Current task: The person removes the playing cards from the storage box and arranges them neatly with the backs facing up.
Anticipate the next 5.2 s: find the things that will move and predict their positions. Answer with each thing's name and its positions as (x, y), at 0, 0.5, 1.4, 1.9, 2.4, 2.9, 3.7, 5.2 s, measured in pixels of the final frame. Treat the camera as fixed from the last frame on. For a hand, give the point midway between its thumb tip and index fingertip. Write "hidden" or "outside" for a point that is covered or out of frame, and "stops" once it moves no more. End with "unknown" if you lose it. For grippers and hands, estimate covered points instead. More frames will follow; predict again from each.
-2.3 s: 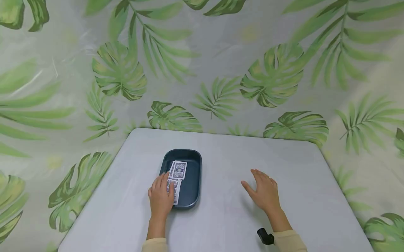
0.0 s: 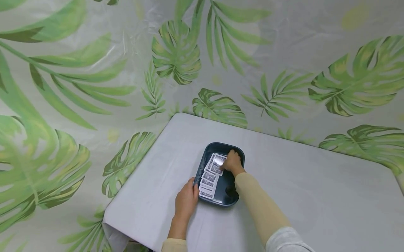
blue-backed playing card: (217, 165) (217, 162) (251, 157) (256, 169) (255, 173) stops
right hand: (228, 159) (227, 154) (261, 150) (267, 162) (266, 167) (268, 168) (254, 151) (226, 157)

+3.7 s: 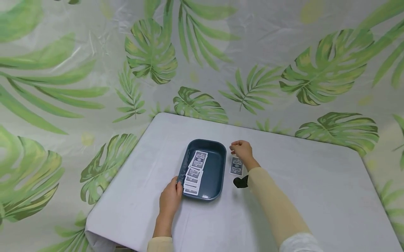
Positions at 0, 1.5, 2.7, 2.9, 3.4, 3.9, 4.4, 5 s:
blue-backed playing card: (199, 160) (199, 160) (198, 158) (199, 156) (209, 152) (230, 154) (243, 159) (253, 169)
right hand: (234, 145) (208, 153) (209, 151) (209, 149) (218, 144) (240, 145) (253, 152) (262, 160)

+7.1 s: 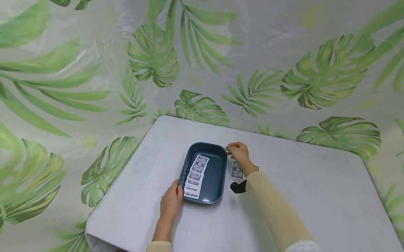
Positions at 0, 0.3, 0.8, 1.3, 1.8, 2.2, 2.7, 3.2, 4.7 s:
blue-backed playing card: (200, 164) (200, 164) (200, 164) (200, 164) (200, 165) (200, 166) (199, 166) (200, 164) (249, 165)
right hand: (230, 146) (218, 146) (209, 153) (210, 159) (208, 162) (207, 163) (206, 164) (210, 159) (259, 154)

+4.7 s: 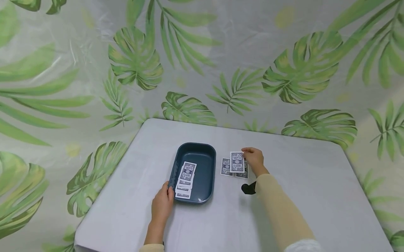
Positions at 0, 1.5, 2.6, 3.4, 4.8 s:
blue-backed playing card: (237, 162) (258, 171) stops
right hand: (246, 151) (267, 163) (257, 155) (216, 147) (195, 169)

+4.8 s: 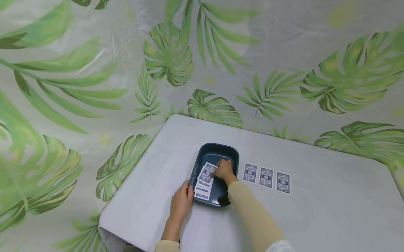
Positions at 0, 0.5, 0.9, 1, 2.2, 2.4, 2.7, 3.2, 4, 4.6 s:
blue-backed playing card: (208, 173) (209, 167) (212, 165) (213, 163) (265, 167) (273, 169) (280, 174) (299, 181) (303, 187) (301, 187)
right hand: (216, 171) (220, 162) (222, 156) (224, 154) (276, 158) (283, 160) (291, 164) (309, 172) (314, 179) (316, 178)

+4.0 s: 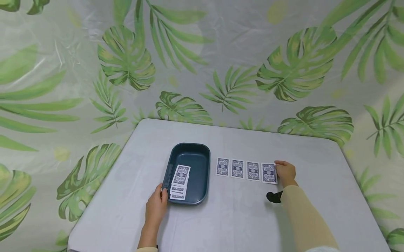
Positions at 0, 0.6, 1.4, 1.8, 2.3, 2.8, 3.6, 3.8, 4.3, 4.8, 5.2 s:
blue-backed playing card: (181, 175) (181, 175) (181, 175) (181, 175) (181, 175) (181, 175) (180, 175) (180, 173) (180, 170) (188, 157) (219, 146)
right hand: (278, 164) (280, 163) (245, 148) (219, 145) (199, 150) (188, 162) (189, 171) (190, 168) (190, 164) (198, 150) (227, 138)

